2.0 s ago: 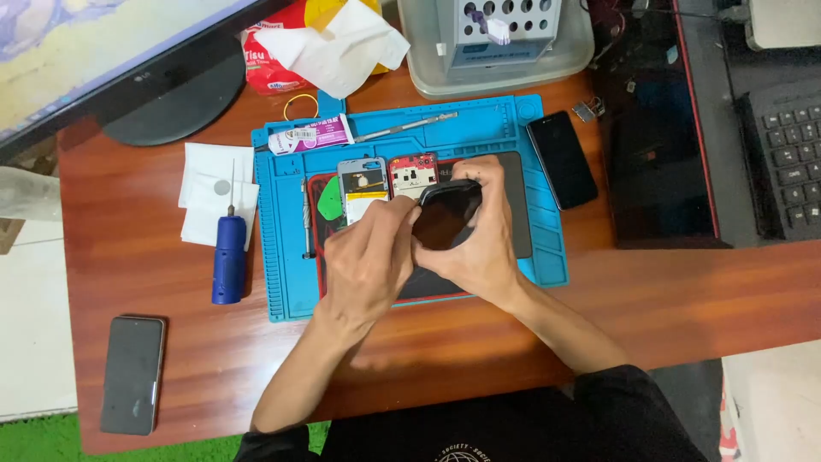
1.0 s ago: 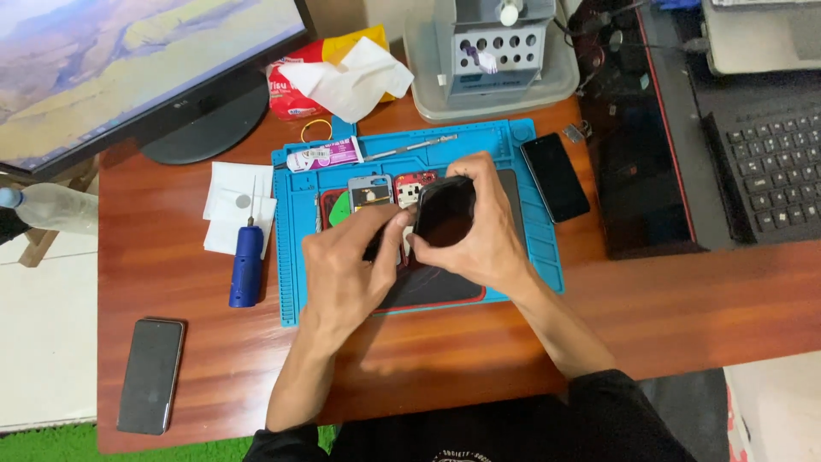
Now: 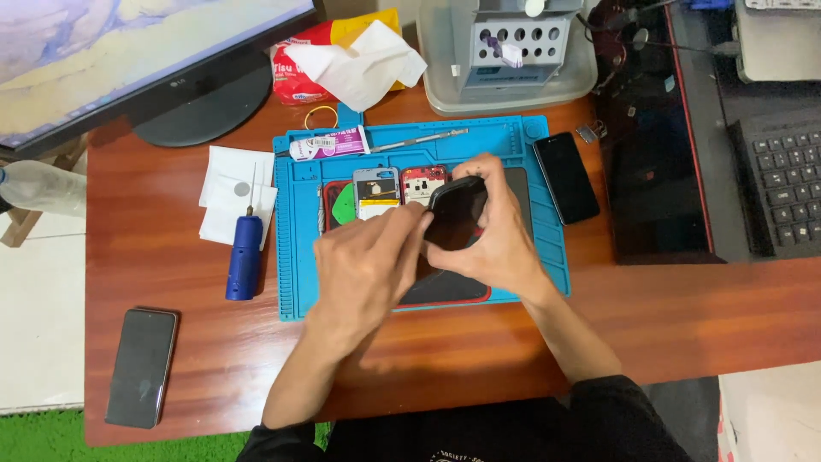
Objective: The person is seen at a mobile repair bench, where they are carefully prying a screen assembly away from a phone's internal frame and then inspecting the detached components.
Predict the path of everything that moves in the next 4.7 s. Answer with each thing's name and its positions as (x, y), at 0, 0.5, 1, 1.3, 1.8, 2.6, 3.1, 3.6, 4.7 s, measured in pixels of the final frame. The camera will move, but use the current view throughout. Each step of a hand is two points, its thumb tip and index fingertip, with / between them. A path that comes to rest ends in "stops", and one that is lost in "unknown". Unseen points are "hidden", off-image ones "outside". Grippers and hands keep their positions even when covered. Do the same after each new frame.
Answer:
black-edged metal phone frame: (450, 214) (450, 214) (451, 213) (448, 214) (448, 222) (447, 224) (440, 219) (469, 193) (492, 178)
phone screen assembly with ribbon cable: (455, 218) (455, 217) (454, 215) (452, 216) (453, 228) (455, 230) (451, 222) (475, 195) (501, 183)
thin metal pry tool: hidden hidden hidden hidden (408, 207) (427, 206) (427, 207) (427, 208) (449, 214)
left hand: (421, 219)/(424, 224) (418, 211)/(430, 221) (416, 205)/(424, 213) (418, 208)/(424, 215) (394, 211)/(413, 228) (399, 219)/(414, 234) (412, 201)/(414, 208) (414, 221)/(417, 225) (427, 235)/(427, 248)
right hand: (423, 242)/(456, 184) (417, 242)/(462, 192) (420, 235)/(462, 182) (420, 244)/(458, 184) (421, 237)/(452, 196) (425, 248)/(448, 197) (425, 242)/(433, 161) (454, 201)/(491, 132) (474, 177)/(531, 120)

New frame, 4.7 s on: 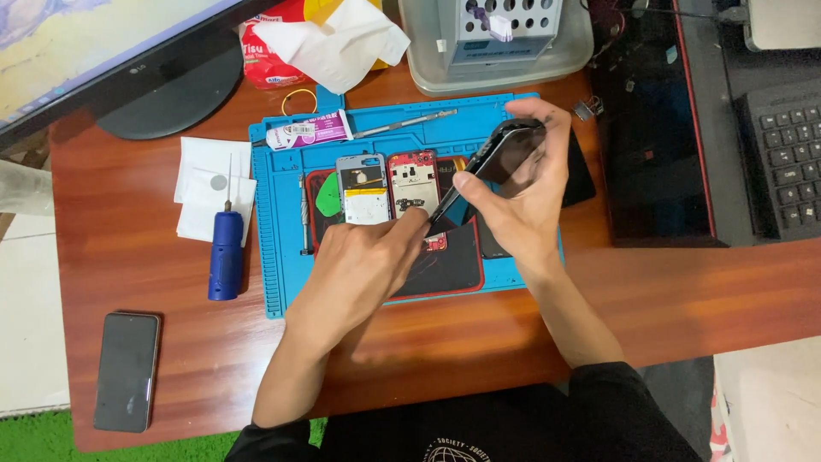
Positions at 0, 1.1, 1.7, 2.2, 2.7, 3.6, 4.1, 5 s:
black-edged metal phone frame: (481, 167) (531, 143) (497, 162) (454, 205) (437, 242) (427, 231) (415, 219) (394, 205)
phone screen assembly with ribbon cable: (491, 172) (536, 148) (504, 168) (460, 208) (443, 243) (449, 242) (441, 226) (430, 201)
thin metal pry tool: (428, 221) (396, 238) (303, 215) (311, 215) stops
left hand: (414, 230)/(415, 243) (392, 229)/(399, 222) (311, 170)/(311, 169) (329, 159)/(336, 148) (444, 282)/(444, 186) (417, 257)/(438, 188) (408, 236)/(430, 176) (395, 231)/(389, 155)
right hand: (461, 167)/(522, 102) (530, 132)/(577, 87) (480, 157)/(540, 93) (432, 232)/(453, 135) (416, 295)/(430, 180) (411, 278)/(424, 189) (416, 251)/(416, 174) (417, 220)/(424, 149)

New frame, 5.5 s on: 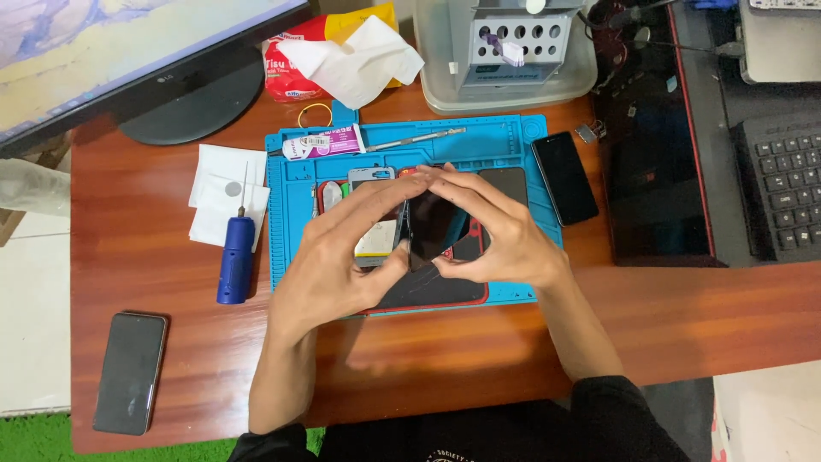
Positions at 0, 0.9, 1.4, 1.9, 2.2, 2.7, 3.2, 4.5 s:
black-edged metal phone frame: (402, 226) (405, 235) (406, 237) (387, 243) (388, 253) (390, 262) (336, 232) (330, 228)
phone screen assembly with ribbon cable: (437, 227) (442, 228) (453, 218) (454, 223) (455, 235) (453, 245) (510, 187) (422, 213)
left hand: (401, 241)/(424, 183) (397, 207)/(414, 172) (390, 207)/(401, 160) (386, 187)/(401, 182) (389, 187)/(404, 184) (389, 193)/(402, 188) (299, 161)/(307, 155) (293, 153)/(306, 156)
right hand: (430, 252)/(432, 183) (451, 256)/(420, 188) (469, 220)/(459, 229) (444, 209)/(436, 216) (441, 217)/(432, 213) (447, 216)/(430, 211) (502, 151)/(491, 146) (434, 192)/(438, 169)

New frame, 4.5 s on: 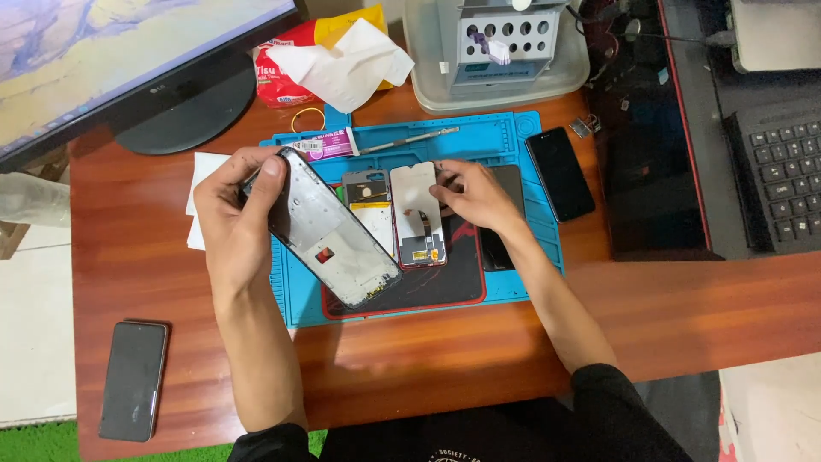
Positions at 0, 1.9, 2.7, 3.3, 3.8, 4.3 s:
black-edged metal phone frame: (321, 231) (365, 232) (400, 207) (416, 214) (420, 210) (429, 187)
phone screen assembly with ribbon cable: (417, 213) (423, 255) stops
left hand: (280, 158)/(294, 160) (351, 179)/(363, 174) (373, 162)/(386, 153) (376, 191)/(385, 161) (381, 189)/(385, 137) (388, 181)/(389, 158)

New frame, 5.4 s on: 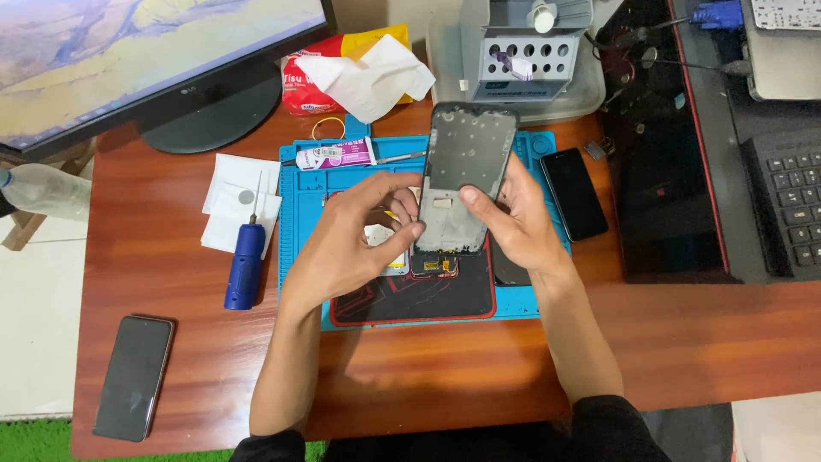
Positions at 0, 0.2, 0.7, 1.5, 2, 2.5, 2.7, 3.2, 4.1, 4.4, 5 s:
black-edged metal phone frame: (462, 177) (472, 169) (472, 170) (495, 159) (480, 175) (499, 158) (472, 178) (492, 165) (446, 207) (479, 176) (459, 195)
left hand: (414, 227)/(428, 178) (414, 238)/(429, 178) (417, 186)/(429, 175) (426, 196)/(439, 187) (419, 190)/(415, 220) (424, 198)/(431, 200) (414, 191)/(405, 223) (419, 204)/(429, 197) (401, 199)/(392, 233) (416, 220)/(423, 193) (409, 210)/(421, 194)
right hand: (464, 188)/(464, 153) (472, 178)/(474, 141) (465, 182)/(471, 142) (483, 173)/(497, 127) (462, 189)/(480, 139) (483, 175)/(499, 128) (454, 197)/(464, 154) (473, 183)/(484, 141) (442, 223)/(438, 183) (475, 195)/(478, 154) (458, 208)/(453, 176)

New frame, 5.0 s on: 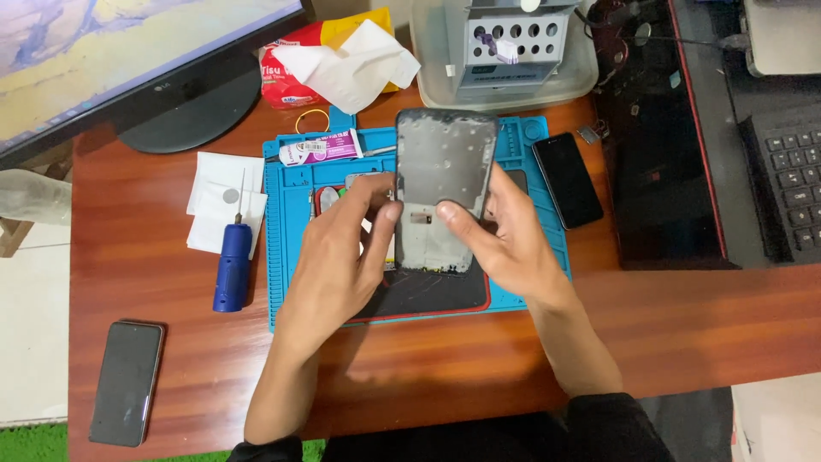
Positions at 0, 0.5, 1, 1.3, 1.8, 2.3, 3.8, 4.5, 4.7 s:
black-edged metal phone frame: (441, 190) (416, 212) (430, 196) (453, 171) (431, 188) (424, 192) (440, 185) (446, 176) (420, 198)
left hand: (390, 207)/(402, 190) (371, 184)/(375, 200) (381, 195)/(386, 170) (391, 215)/(403, 157) (382, 181)/(390, 199) (381, 187)/(385, 204) (386, 200)/(398, 190) (393, 201)/(399, 174) (372, 186)/(383, 199)
right hand: (441, 204)/(434, 170) (421, 229)/(412, 193) (428, 205)/(422, 178) (448, 189)/(452, 153) (418, 207)/(419, 171) (414, 208)/(411, 174) (432, 206)/(429, 170) (441, 197)/(444, 154) (424, 209)/(419, 173)

